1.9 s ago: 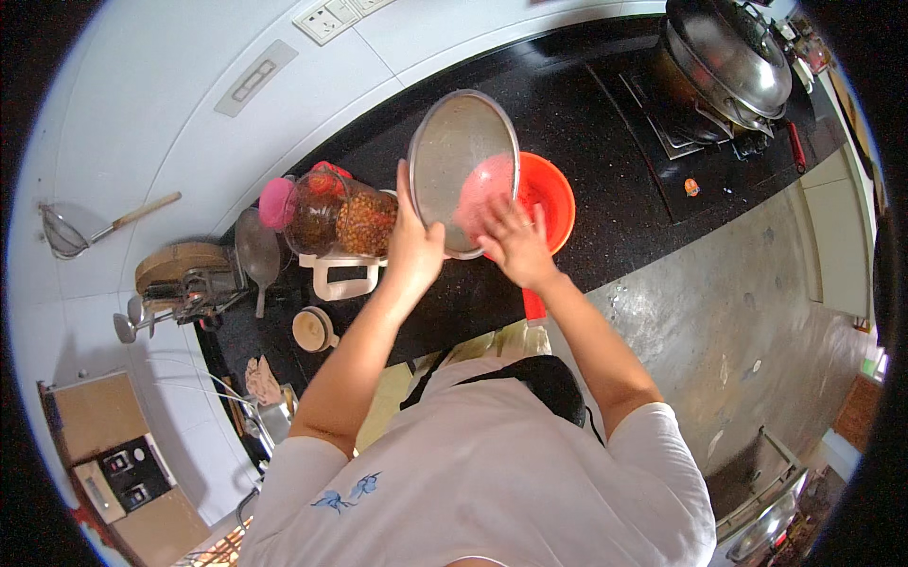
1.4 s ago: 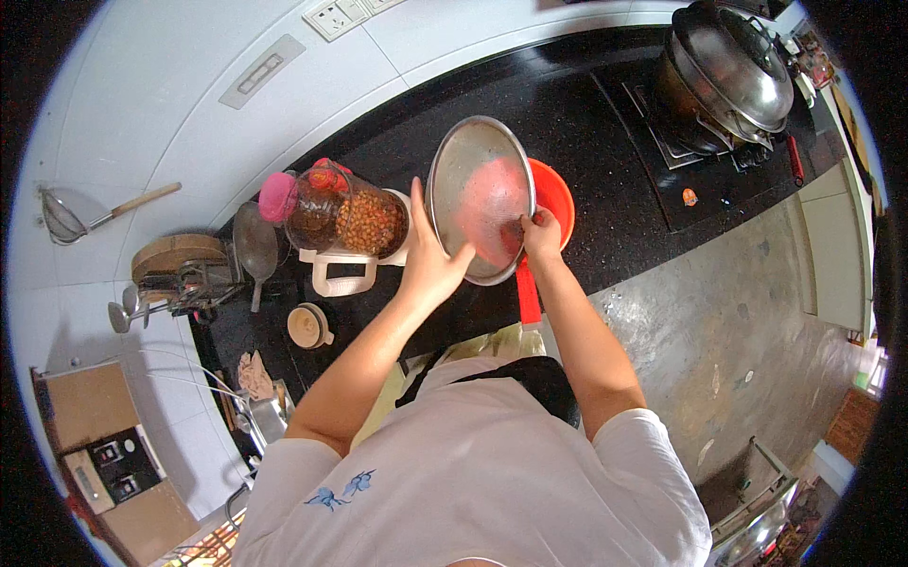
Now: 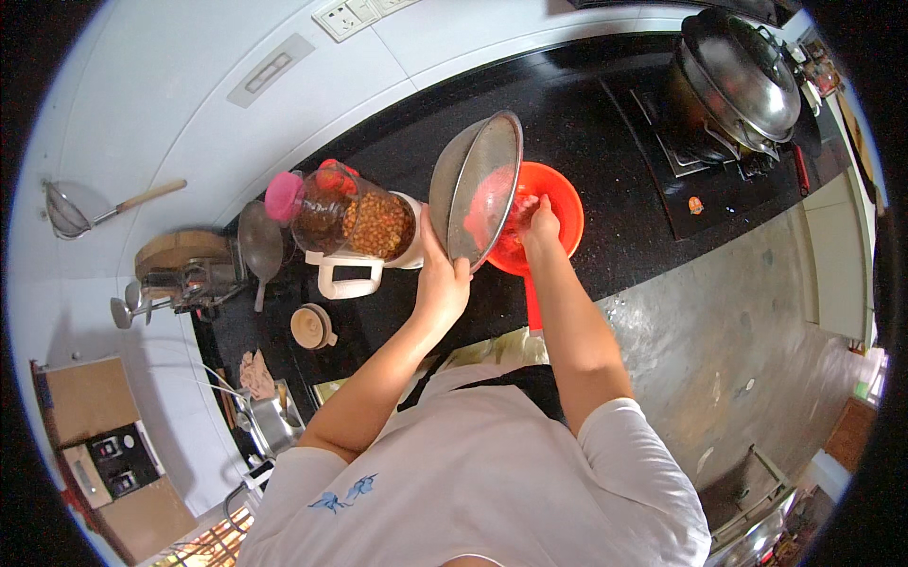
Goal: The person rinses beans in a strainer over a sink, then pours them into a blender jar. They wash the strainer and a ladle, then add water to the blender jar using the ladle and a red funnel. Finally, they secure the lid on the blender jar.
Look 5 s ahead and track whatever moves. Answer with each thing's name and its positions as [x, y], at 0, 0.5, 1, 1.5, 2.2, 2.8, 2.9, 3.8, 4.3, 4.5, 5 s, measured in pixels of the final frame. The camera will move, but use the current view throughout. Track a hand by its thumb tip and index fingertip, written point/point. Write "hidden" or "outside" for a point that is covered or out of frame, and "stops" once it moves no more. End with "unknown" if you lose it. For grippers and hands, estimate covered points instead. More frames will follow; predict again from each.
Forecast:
round metal mesh strainer bowl: [475, 191] [493, 198] [510, 191] [470, 191] [476, 221] [501, 227] [511, 220] [131, 331] [161, 326] [169, 333] [183, 340]
red plastic water ladle: [531, 218] [531, 218] [531, 218] [531, 218] [531, 218] [531, 218] [531, 218] [530, 177] [389, 85] [366, 116] [371, 119]
left hand: [457, 257]/[422, 209] [452, 237]/[440, 195] [462, 234]/[446, 178] [437, 239]/[409, 190] [446, 238]/[444, 212] [457, 250]/[473, 254] [465, 254]/[488, 258] [240, 282]/[261, 244] [215, 341]/[225, 319] [220, 350]/[229, 325] [227, 360]/[236, 339]
right hand: [542, 195]/[529, 195] [490, 239]/[503, 204] [501, 280]/[490, 238] [537, 195]/[538, 201] [518, 218]/[513, 184] [599, 167]/[585, 165] [607, 172]/[595, 170] [550, 258]/[550, 255] [429, 229]/[438, 200] [404, 244]/[417, 213] [411, 244]/[421, 203]

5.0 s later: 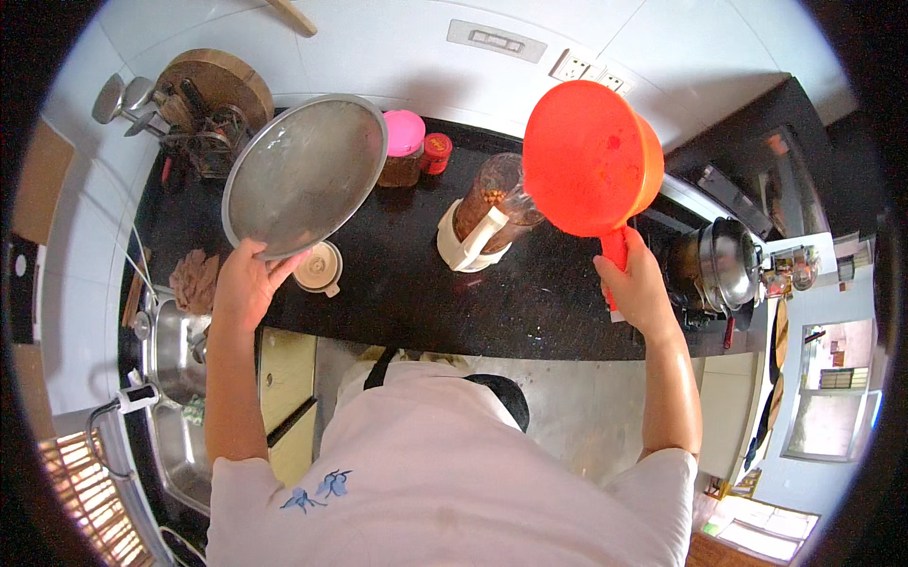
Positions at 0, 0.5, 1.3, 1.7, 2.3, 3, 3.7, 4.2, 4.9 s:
round metal mesh strainer bowl: [304, 174] [241, 297] [211, 453] [191, 419] [216, 451] [180, 441] stops
red plastic water ladle: [590, 163] [571, 149] [549, 118] [353, 150] [177, 352] [164, 286] [436, 332] [555, 321] [551, 283]
white blender with clear jar of beans: [487, 217] [487, 217] [487, 217] [487, 217] [487, 217] [487, 217] [487, 217] [492, 216] [442, 202]
left hand: [261, 240]/[279, 225] [233, 358]/[240, 342] [246, 469]/[232, 467] [213, 439]/[208, 434] [223, 462]/[231, 459] [168, 330]/[182, 324] [382, 343]/[400, 327] [479, 270]/[474, 248] [415, 243]/[413, 253]
right hand: [600, 259]/[610, 239] [594, 250]/[602, 216] [590, 211]/[595, 175] [411, 296]/[415, 254] [208, 424]/[208, 407] [176, 346]/[179, 325] [451, 375]/[466, 360] [571, 350]/[576, 344] [560, 273]/[568, 260]

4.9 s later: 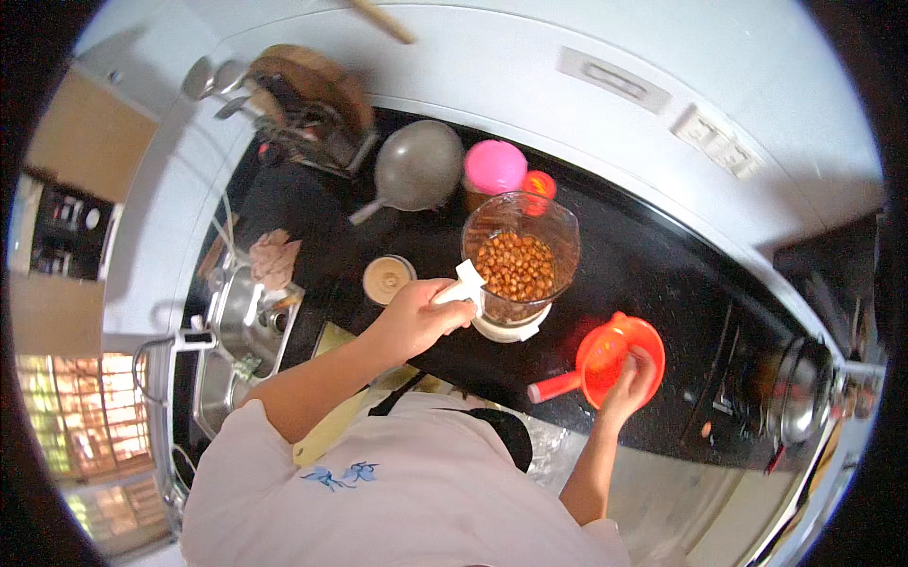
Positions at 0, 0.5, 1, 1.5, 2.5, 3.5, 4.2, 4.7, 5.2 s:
red plastic water ladle: [617, 363] [610, 343] [610, 343] [610, 343] [610, 343] [610, 343] [610, 343] hidden hidden
white blender with clear jar of beans: [516, 268] [297, 235] [239, 175] [240, 163] [245, 157] [247, 155] [241, 161] stops
left hand: [472, 310]/[469, 316] [254, 280]/[262, 290] [215, 201]/[222, 205] [219, 180]/[225, 186] [218, 168]/[224, 171] [220, 165]/[226, 168] [213, 171]/[220, 175] [221, 302]/[208, 298] [285, 412]/[266, 407]
right hand: [627, 360]/[641, 348] [290, 280]/[309, 198] [231, 191]/[241, 140] [235, 171]/[239, 130] [119, 55]/[122, 46] [119, 47]/[128, 45] [125, 41]/[136, 38] [133, 31]/[138, 23] [235, 269]/[234, 259]

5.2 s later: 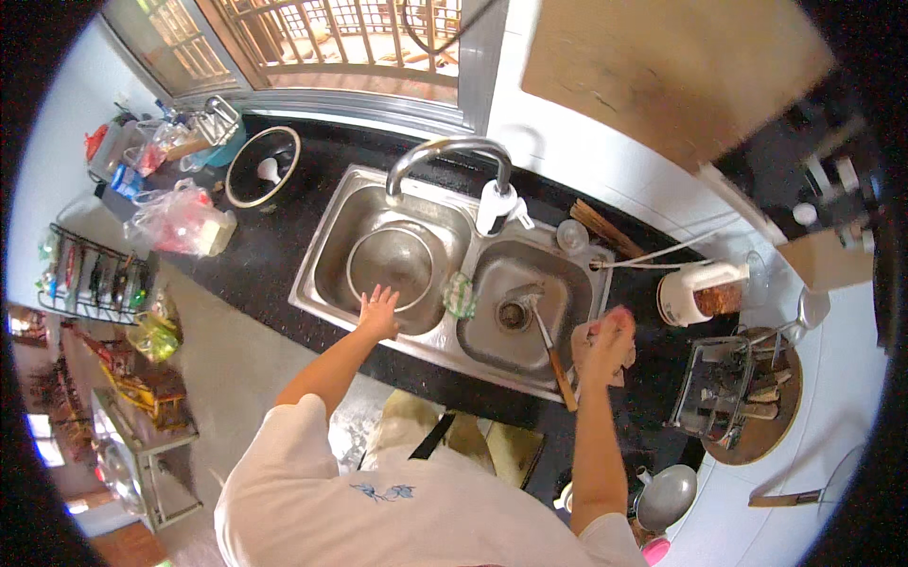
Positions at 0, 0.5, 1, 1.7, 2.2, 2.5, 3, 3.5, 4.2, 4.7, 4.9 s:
round metal mesh strainer bowl: [390, 266] [400, 254] [410, 245] [400, 256] [408, 253] [409, 254] [388, 243] [398, 251] [437, 237] [386, 239] [381, 238]
white faucet lever: [522, 215] [530, 226] [532, 231] [531, 231] [530, 232] [531, 234] [521, 224] stops
left hand: [397, 328]/[393, 293] [399, 277]/[400, 275] [402, 221]/[408, 224] [364, 231]/[378, 238] [376, 227]/[390, 235] [369, 230]/[384, 233] [354, 230]/[377, 223] [335, 232]/[361, 227] [402, 220]/[416, 217] [332, 250]/[353, 250] [329, 263]/[355, 263]
right hand: [609, 323]/[617, 314] [535, 245]/[544, 240] [538, 237]/[536, 239] [539, 237]/[537, 239] [537, 239]/[536, 241] [534, 246]/[528, 247] [384, 241]/[386, 219] [458, 228]/[448, 232] [494, 267]/[485, 264] [440, 242]/[434, 237] [420, 219]/[415, 211]

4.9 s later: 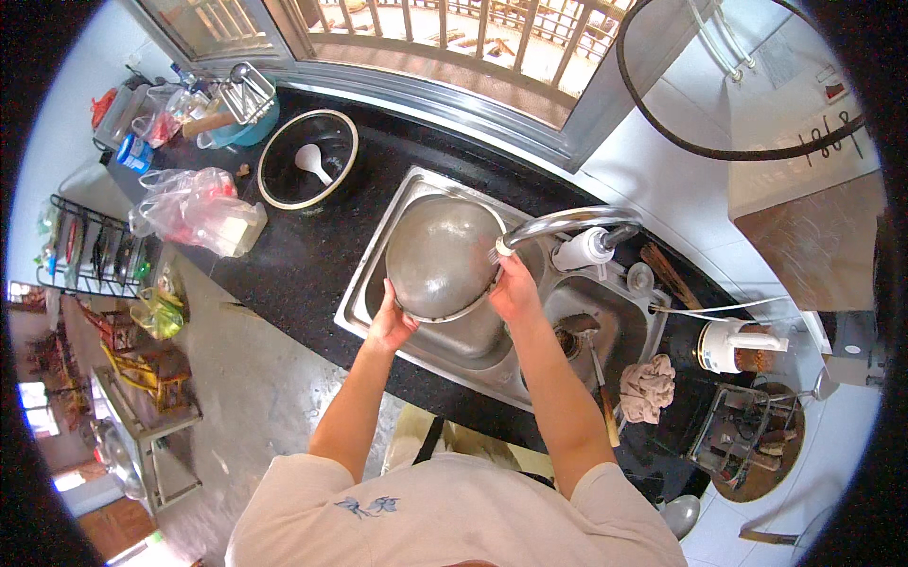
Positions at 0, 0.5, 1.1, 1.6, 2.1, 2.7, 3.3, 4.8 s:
round metal mesh strainer bowl: [445, 257] [487, 276] [488, 244] [497, 271] [477, 272] [480, 233] [461, 247] [436, 251]
left hand: [384, 280]/[411, 280] [414, 263]/[437, 265] [463, 218]/[484, 213] [469, 236]/[476, 235] [467, 276]/[470, 260] [448, 208]/[465, 208] [420, 220]/[441, 218] [389, 252]/[406, 243]
right hand: [502, 250]/[495, 238] [553, 289]/[536, 280] [530, 264]/[521, 260] [595, 276]/[592, 271] [596, 268]/[589, 264] [596, 268]/[587, 262] [607, 260]/[588, 253] unknown

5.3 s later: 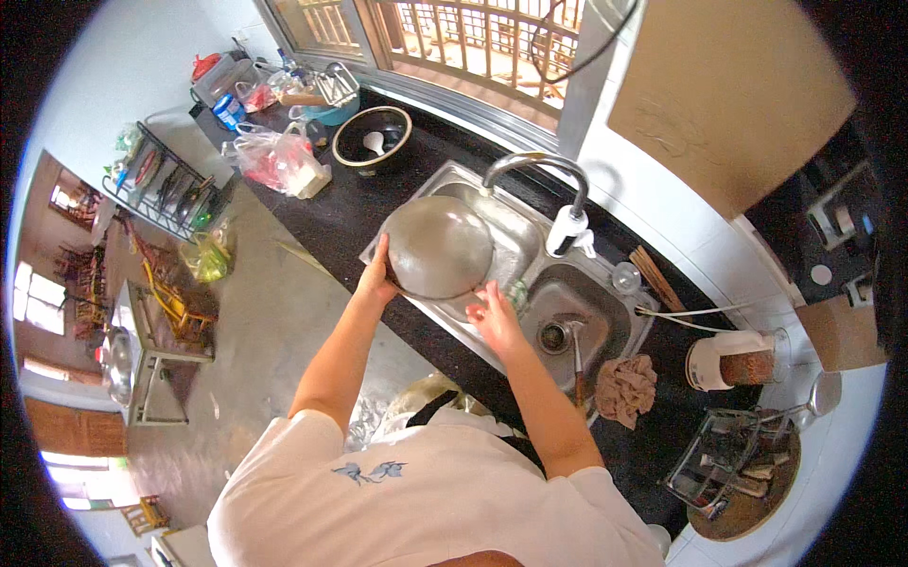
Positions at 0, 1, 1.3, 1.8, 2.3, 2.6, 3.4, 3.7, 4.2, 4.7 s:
round metal mesh strainer bowl: [436, 248] [427, 286] [473, 290] [782, 506] hidden hidden hidden hidden hidden hidden
left hand: [376, 239]/[395, 239] [380, 283]/[389, 288] [412, 288]/[421, 291] [739, 479]/[731, 470] unknown
right hand: [486, 286]/[478, 287] [449, 323]/[450, 328] [492, 332]/[499, 326] outside/[742, 566] unknown

